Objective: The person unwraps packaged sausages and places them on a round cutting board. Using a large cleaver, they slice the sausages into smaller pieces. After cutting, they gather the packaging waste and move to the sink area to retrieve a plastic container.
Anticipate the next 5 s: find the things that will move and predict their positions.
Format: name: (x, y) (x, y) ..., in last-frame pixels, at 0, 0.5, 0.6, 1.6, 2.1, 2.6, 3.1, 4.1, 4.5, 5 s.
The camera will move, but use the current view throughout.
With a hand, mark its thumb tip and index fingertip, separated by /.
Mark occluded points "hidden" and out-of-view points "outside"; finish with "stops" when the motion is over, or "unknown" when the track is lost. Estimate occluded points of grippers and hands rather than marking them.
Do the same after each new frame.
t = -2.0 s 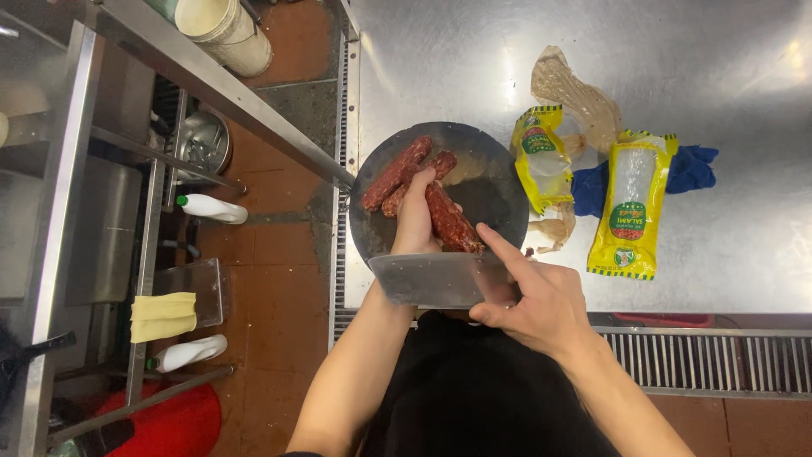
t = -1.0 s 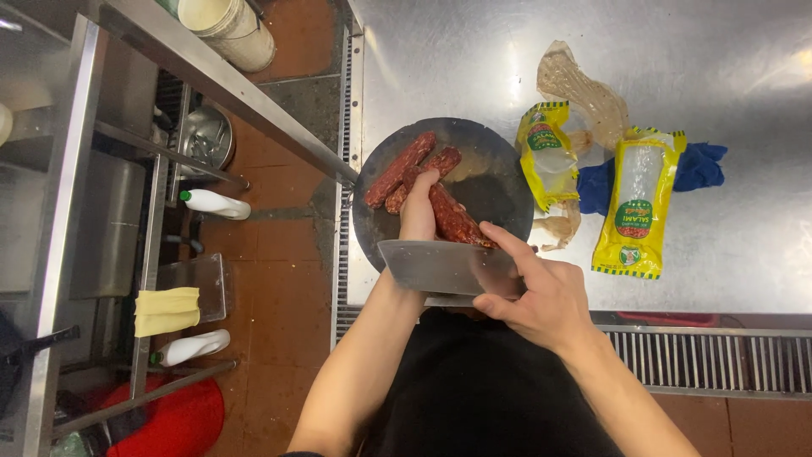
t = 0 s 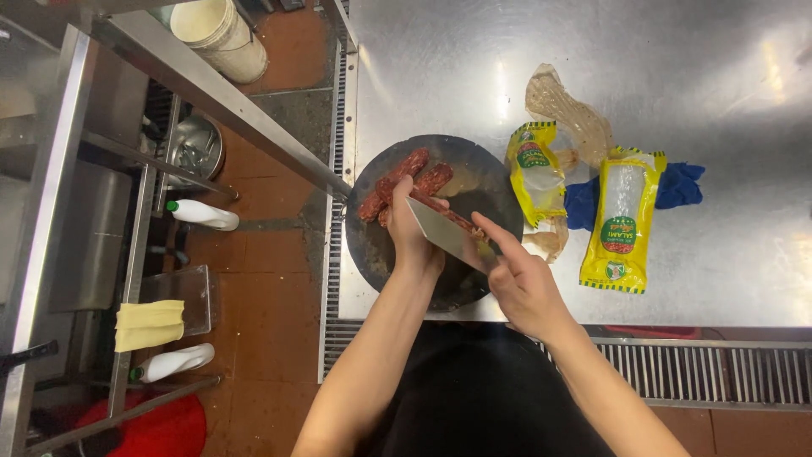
steel cleaver with wooden handle: (459, 241) (478, 191) (485, 184) (513, 197) (449, 234) (445, 215) (471, 166) (458, 191) (464, 205) (465, 228)
red salami sausage: (431, 203) (424, 197) (426, 199) (426, 193) (425, 190) (418, 179) (422, 179) (418, 197) (410, 212) (394, 222)
left hand: (413, 183)/(422, 191) (407, 138)/(372, 173) (415, 161)/(387, 163) (392, 161)/(420, 163) (387, 168)/(416, 172) (370, 151)/(384, 177) (377, 147)/(409, 158) (386, 152)/(378, 170) (370, 165)/(378, 169) (346, 167)/(367, 166)
right hand: (495, 272)/(477, 218) (492, 207)/(480, 214) (502, 187)/(473, 222) (509, 226)/(512, 198) (461, 261)/(480, 201) (466, 245)/(473, 202) (492, 203)/(481, 189) (477, 208)/(466, 223) (495, 190)/(480, 252) (507, 229)/(501, 301)

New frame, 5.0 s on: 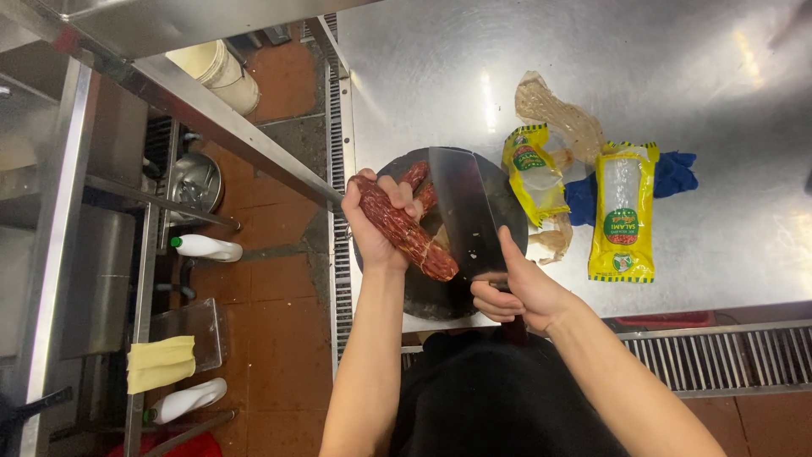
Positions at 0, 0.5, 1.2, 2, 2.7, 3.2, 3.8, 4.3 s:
steel cleaver with wooden handle: (472, 231) (420, 254) (469, 231) (434, 230) (443, 239) (439, 261) (423, 288) (460, 224)
red salami sausage: (402, 231) (413, 228) (409, 247) (418, 245) (410, 241) (410, 238) (421, 252) (424, 245)
long translucent sausage casing: hidden hidden (438, 252) (453, 211) (423, 210) (406, 209) stops
left hand: (352, 183)/(371, 181) (397, 185)/(405, 195) (363, 194)/(369, 198) (370, 189)/(387, 202) (371, 182)/(386, 174) (389, 197)/(395, 213) (383, 194)/(383, 212) (380, 180)/(373, 210)
right hand: (513, 227)/(514, 298) (455, 272)/(446, 246) (505, 228)/(502, 302) (462, 249)/(454, 239) (478, 244)/(488, 307) (473, 279)/(463, 239) (449, 302)/(445, 251) (487, 221)/(468, 271)

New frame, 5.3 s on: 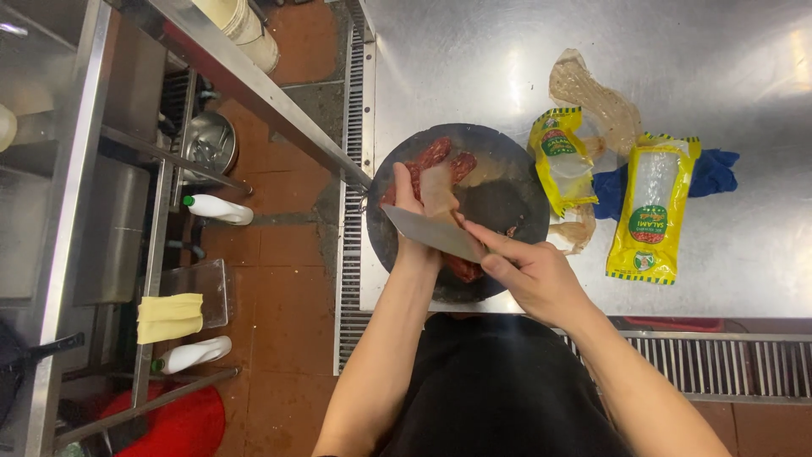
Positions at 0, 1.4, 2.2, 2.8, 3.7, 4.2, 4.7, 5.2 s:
steel cleaver with wooden handle: (447, 237) (488, 196) (455, 210) (471, 177) (733, 70) (617, 107) (533, 193) (510, 192)
red salami sausage: (444, 235) (447, 228) (451, 188) (470, 157) (422, 261) (463, 223) (485, 238) (480, 238)
long translucent sausage casing: (439, 193) (489, 187) (495, 202) (494, 187) (651, 150) (563, 188) (573, 184) (571, 188)
left hand: (400, 164)/(440, 174) (391, 197)/(449, 192) (434, 186)/(478, 192) (460, 183)/(461, 186) (434, 274)/(425, 271) (481, 242)/(453, 231) (506, 262)/(494, 248) (498, 257)/(482, 244)
right hand: (480, 254)/(469, 222) (511, 208)/(488, 237) (483, 230)/(480, 269) (496, 203)/(505, 208) (736, 107)/(721, 163) (621, 141)/(653, 131) (556, 204)/(548, 252) (538, 212)/(531, 196)

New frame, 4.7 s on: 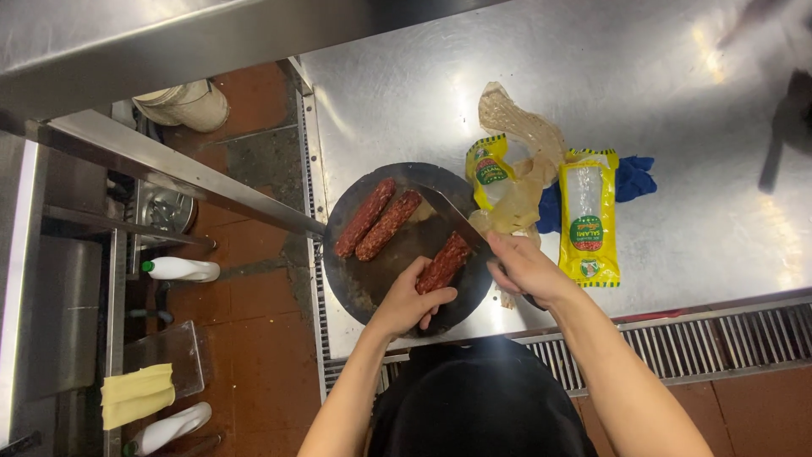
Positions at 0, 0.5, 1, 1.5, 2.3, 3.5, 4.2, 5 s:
steel cleaver with wooden handle: (467, 228) (450, 231) (539, 185) (609, 230) (688, 219) stops
red salami sausage: (440, 269) (435, 270) (400, 261) (407, 242) (402, 252) stops
crumpled yellow salami wrapper: (491, 173) (491, 173) (491, 173) (491, 173) (512, 160) (542, 256) (511, 216) (476, 237)
long yellow salami wrapper: (589, 218) (589, 218) (589, 218) (589, 218) (589, 218) (563, 146) (571, 222) (594, 167)
wide beige sausage casing: (524, 124) (524, 124) (524, 124) (524, 124) (524, 124) (484, 109) (515, 159) (561, 95)
long translucent sausage casing: (518, 203) (515, 207) (520, 234) (517, 244) (517, 244) (564, 273) (528, 264) (502, 207)
left hand: (456, 294)/(445, 281) (447, 291)/(432, 279) (398, 287)/(381, 279) (420, 269)/(409, 251) (526, 225)/(545, 170) (547, 287)/(547, 283) (514, 253)/(513, 230) (470, 250)/(452, 230)
right hand: (494, 232)/(494, 279) (476, 244)/(470, 228) (545, 203)/(561, 192) (595, 247)/(624, 247) (623, 246)/(681, 222) (568, 159)/(577, 119) (565, 219)/(573, 167) (575, 155)/(579, 143)

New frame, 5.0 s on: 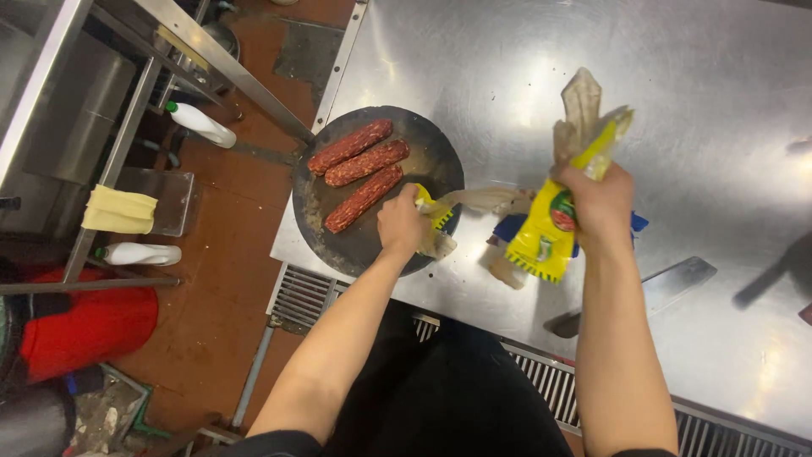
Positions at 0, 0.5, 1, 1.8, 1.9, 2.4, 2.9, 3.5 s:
crumpled yellow salami wrapper: (434, 213) (401, 209) (375, 228) (371, 233) (376, 233) (367, 244) (309, 283) (82, 329)
long yellow salami wrapper: (568, 201) (479, 290) (484, 288) (488, 286) (487, 272) (468, 330) (470, 270) (320, 286)
wide beige sausage casing: (577, 114) (539, 270) (458, 214) (473, 227) (477, 215) (420, 285) (372, 277) (320, 268)
long translucent sausage casing: (482, 201) (431, 212) (365, 224) (347, 230) (352, 229) (336, 243) (284, 275) (96, 318)
left hand: (422, 222)/(416, 197) (398, 220)/(385, 199) (375, 230)/(360, 215) (367, 242)/(351, 221) (369, 242)/(354, 221) (358, 250)/(339, 233) (299, 289)/(284, 272) (74, 335)/(70, 319)
right hand: (547, 178)/(560, 169) (473, 284)/(476, 259) (466, 273)/(468, 236) (479, 265)/(494, 247) (483, 257)/(493, 239) (458, 321)/(441, 296) (452, 259)/(473, 252) (281, 244)/(287, 246)

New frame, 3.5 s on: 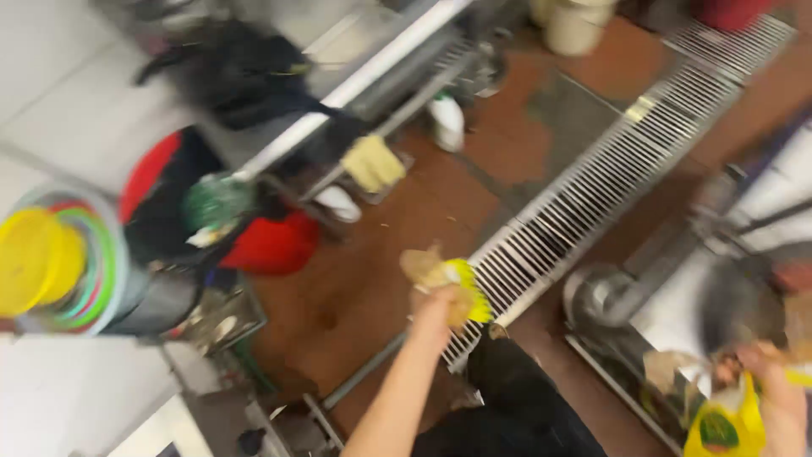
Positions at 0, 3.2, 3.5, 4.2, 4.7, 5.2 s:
left hand: (465, 295)/(453, 271) (490, 24)/(484, 15) outside outside outside outside

